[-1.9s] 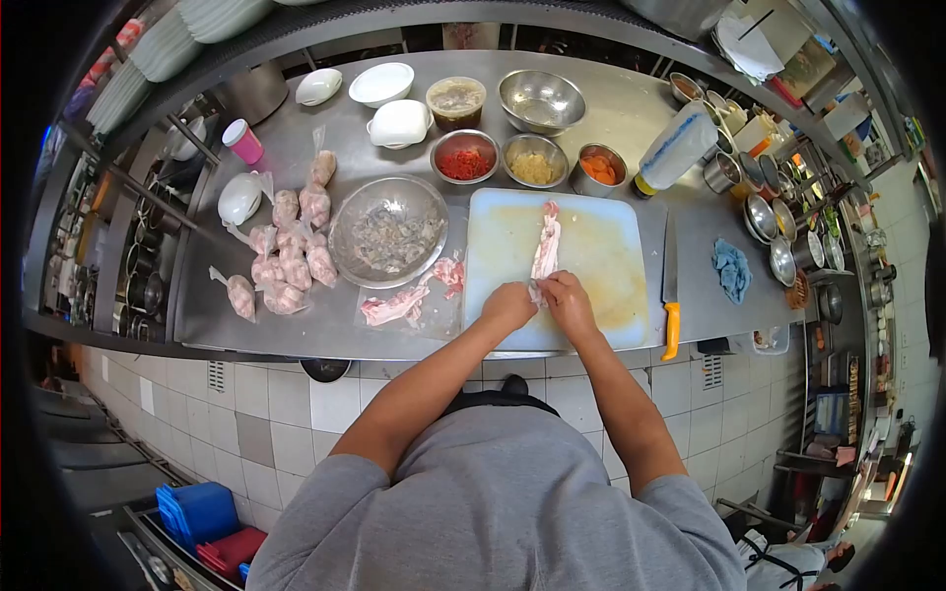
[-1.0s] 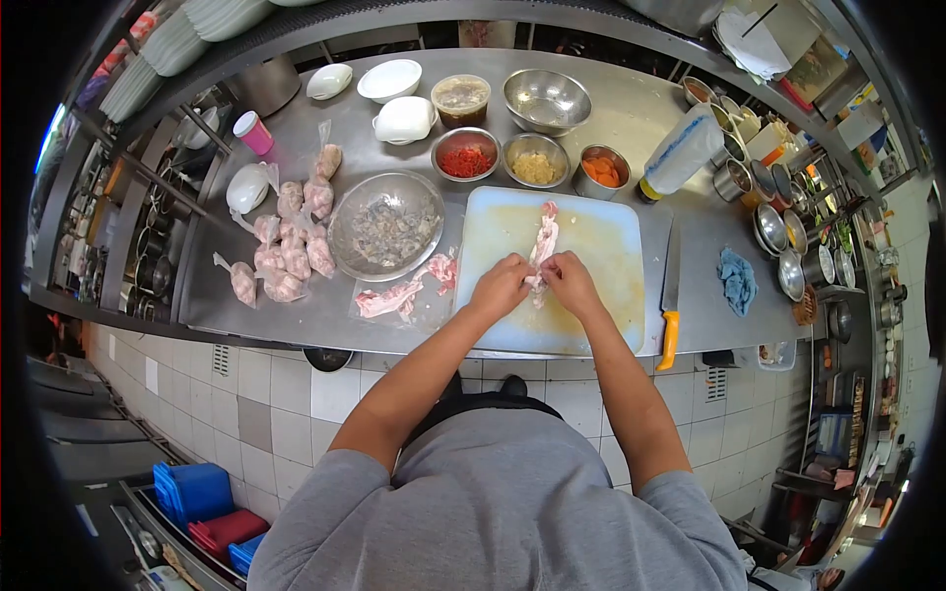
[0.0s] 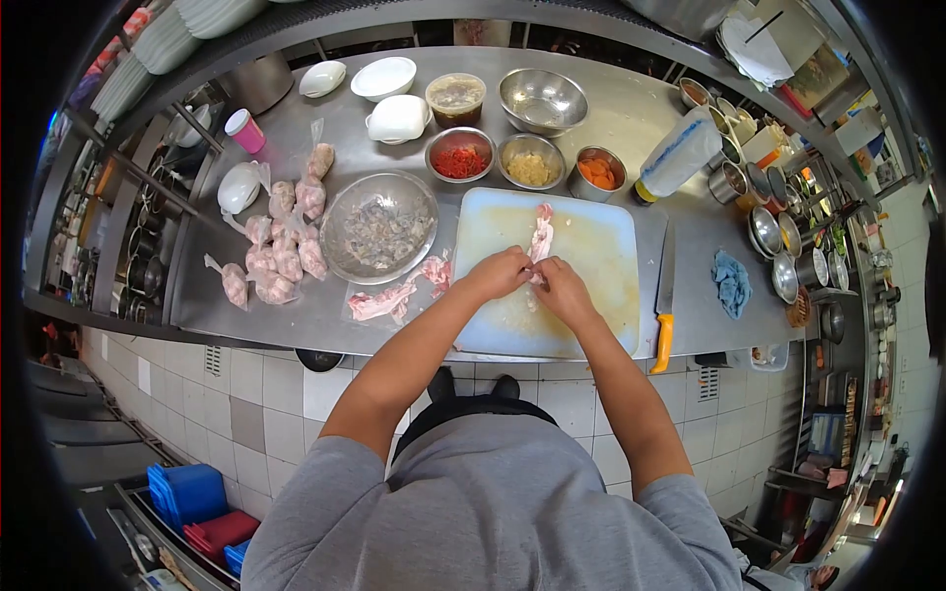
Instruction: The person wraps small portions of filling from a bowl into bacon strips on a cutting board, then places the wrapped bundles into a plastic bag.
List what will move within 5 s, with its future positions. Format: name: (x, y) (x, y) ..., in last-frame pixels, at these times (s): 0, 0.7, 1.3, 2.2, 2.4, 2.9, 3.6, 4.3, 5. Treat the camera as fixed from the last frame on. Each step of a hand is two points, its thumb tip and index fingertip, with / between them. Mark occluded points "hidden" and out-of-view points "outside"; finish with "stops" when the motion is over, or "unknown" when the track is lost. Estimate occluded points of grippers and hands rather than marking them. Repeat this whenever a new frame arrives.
bacon strip: (541, 242) (540, 240) (541, 241) (541, 237) (544, 230) (544, 218) (535, 220) (580, 354) (654, 393)
left hand: (527, 278)/(528, 270) (530, 271)/(535, 259) (530, 270)/(534, 259) (539, 254)/(545, 236) (537, 243)/(541, 229) (528, 214)/(525, 200) (494, 240)/(502, 240) (589, 335)/(595, 337) (622, 374)/(621, 388)
right hand: (535, 283)/(538, 273) (545, 270)/(545, 259) (541, 268)/(541, 261) (545, 251)/(545, 239) (545, 241)/(550, 227) (554, 223)/(559, 207) (537, 218)/(537, 215) (590, 359)/(610, 339) (659, 394)/(663, 380)

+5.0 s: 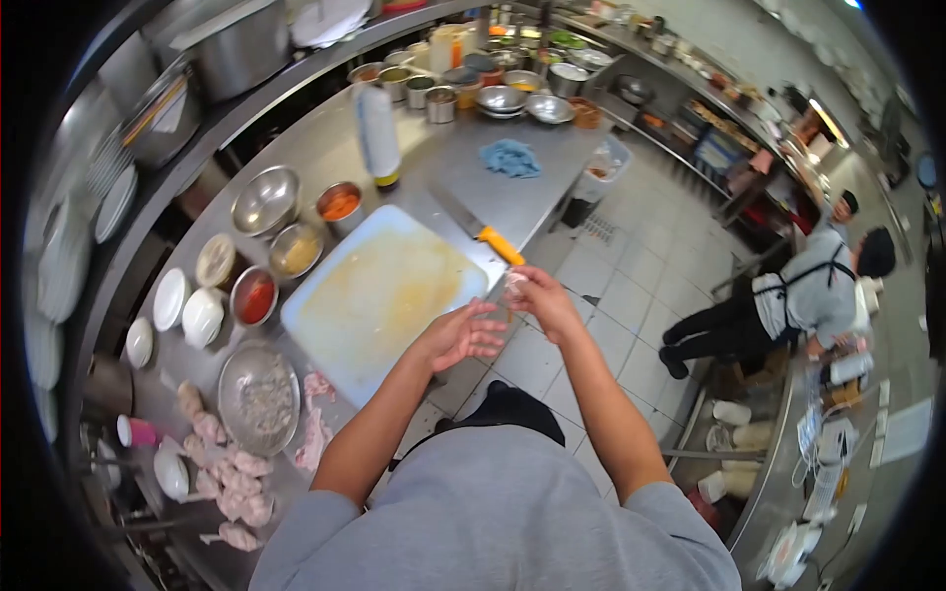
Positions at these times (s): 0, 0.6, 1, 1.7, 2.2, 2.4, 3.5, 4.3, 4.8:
bacon strip: (514, 285) (515, 256) (532, 248) (539, 236) (436, 167) (402, 222) (378, 336) (382, 339) hidden
clear plastic bag: hidden hidden hidden (353, 85) (351, 209) (357, 252) (339, 345) (337, 346) (348, 324)
left hand: (475, 302)/(492, 309) (402, 165)/(403, 169) (371, 84)/(358, 92) (298, 67)/(298, 61) (292, 212)/(299, 203) (307, 261)/(316, 251) (353, 362)/(334, 346) (334, 350)/(316, 342) (351, 342)/(324, 327)
right hand: (516, 282)/(511, 271) (503, 240)/(496, 237) (523, 234)/(514, 235) (529, 222)/(519, 225) (420, 185)/(412, 148) (392, 231)/(388, 223) (362, 331)/(356, 326) (362, 339)/(352, 332) (349, 299)/(344, 292)

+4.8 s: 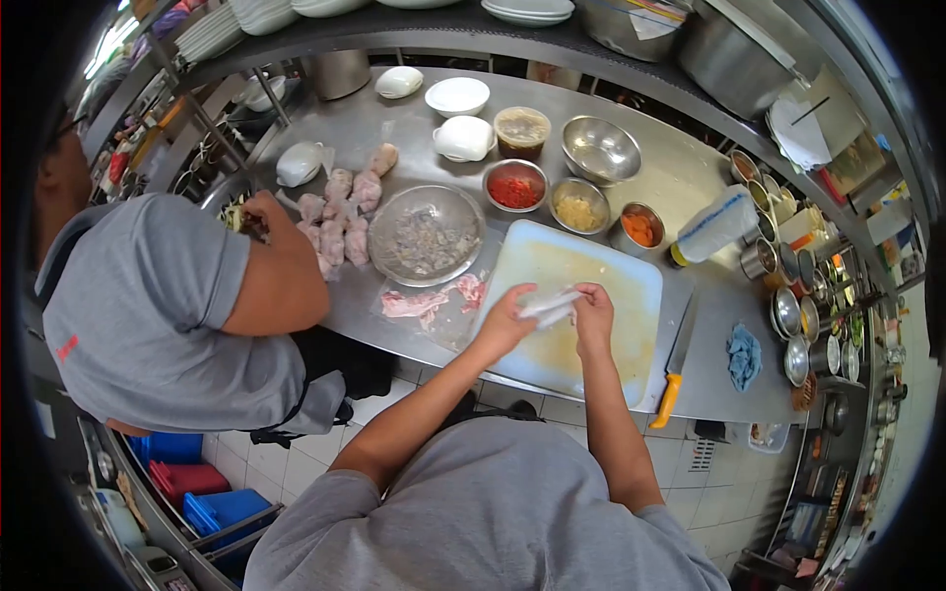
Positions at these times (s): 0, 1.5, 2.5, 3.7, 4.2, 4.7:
clear plastic bag: (550, 306) (540, 246) (519, 229) (527, 240) stops
pile of bacon slices: (429, 301) (429, 301) (429, 301) (411, 310) (402, 305) (430, 307)
left hand: (536, 319)/(537, 285) (523, 263)/(526, 245) (526, 259)/(523, 235) (400, 319)/(402, 300) (389, 304)/(393, 297) (427, 316)/(438, 308)
right hand: (572, 294)/(576, 286) (558, 261)/(555, 247) (531, 242)/(525, 234) (430, 313)/(425, 307) (421, 298)/(423, 295) (459, 272)/(455, 262)

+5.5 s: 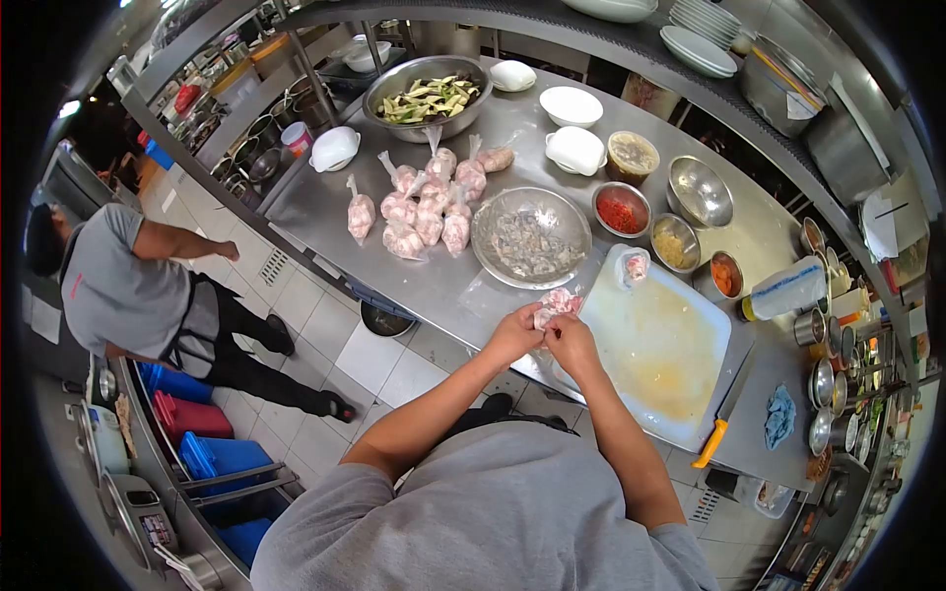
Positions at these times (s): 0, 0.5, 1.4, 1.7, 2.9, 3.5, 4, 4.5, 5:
bacon strip: hidden hidden (541, 320) (544, 323) (634, 325) (636, 340) stops
left hand: (545, 335)/(542, 305) (528, 324)/(533, 300) (535, 330)/(537, 302) (538, 326)/(536, 310) (630, 327)/(636, 314) (638, 347)/(644, 333) (623, 355)/(628, 349) (573, 366)/(574, 365) (514, 323)/(508, 313)
right hand: (548, 332)/(549, 330) (536, 328)/(538, 327) (543, 327)/(549, 324) (540, 332)/(547, 329) (642, 320)/(639, 325) (654, 327)/(653, 319) (660, 331)/(664, 318) (611, 360)/(621, 332) (540, 322)/(538, 302)

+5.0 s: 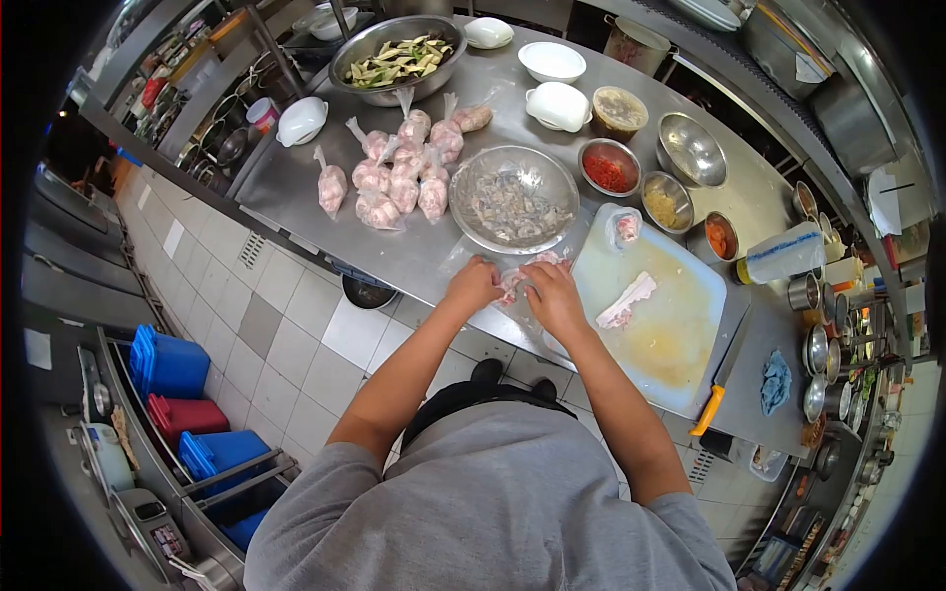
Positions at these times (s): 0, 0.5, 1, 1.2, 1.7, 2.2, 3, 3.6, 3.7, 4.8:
pile of bacon slices: (517, 278) (517, 278) (517, 278) (517, 278) (517, 278) (517, 278) (517, 278) (544, 270) (546, 270) (501, 269)
bacon strip: (510, 281) (506, 279) (585, 291) (623, 303) (642, 285) (650, 280) (644, 286) (646, 276) stops
left hand: (500, 291)/(493, 281) (511, 288)/(511, 275) (590, 293)/(594, 284) (624, 306)/(619, 297) (637, 289)/(638, 274) (629, 305)/(637, 301) (528, 300)/(531, 291) (508, 295)/(505, 289) (505, 297)/(502, 293) (487, 230)/(483, 226)
right hand: (528, 290)/(525, 268) (516, 282)/(512, 265) (609, 281)/(611, 276) (641, 289)/(643, 285) (654, 277)/(656, 271) (674, 266)/(677, 255) (594, 351)/(607, 321) (522, 313)/(516, 298) (528, 314)/(519, 302) (489, 231)/(481, 211)

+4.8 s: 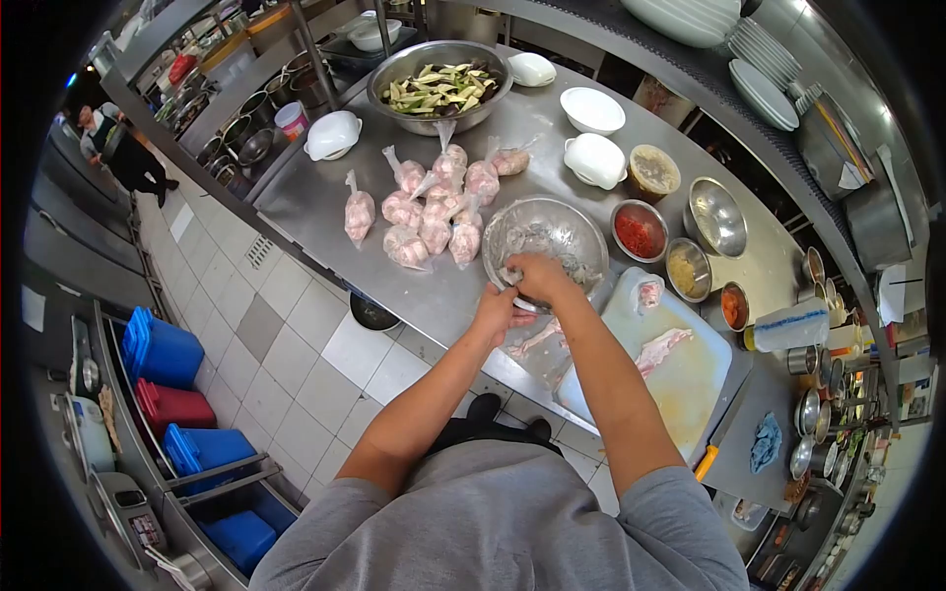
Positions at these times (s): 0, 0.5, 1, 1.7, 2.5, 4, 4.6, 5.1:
bacon strip: (659, 352) (659, 352) (659, 352) (659, 352) (659, 352) (677, 356) (679, 354) (680, 349)
steel bowl of shrimp filling: (545, 251) (551, 263) (545, 264) (554, 274) (558, 274) stops
piece of shrimp filling: hidden hidden hidden hidden (560, 303) (639, 370) (642, 374) (648, 367)
left hand: (518, 286)/(513, 280) (516, 295)/(512, 285) (512, 296)/(507, 281) (519, 306)/(518, 292) (518, 299)/(514, 287) (636, 371)/(637, 365) (631, 377)/(638, 366) (641, 374)/(651, 362)
right hand: (519, 287)/(513, 264) (529, 252)/(531, 234) (569, 287)/(561, 269) (539, 289)/(531, 275) (569, 307)/(561, 293) (644, 377)/(645, 371) (643, 382)/(649, 375) (654, 370)/(660, 364)

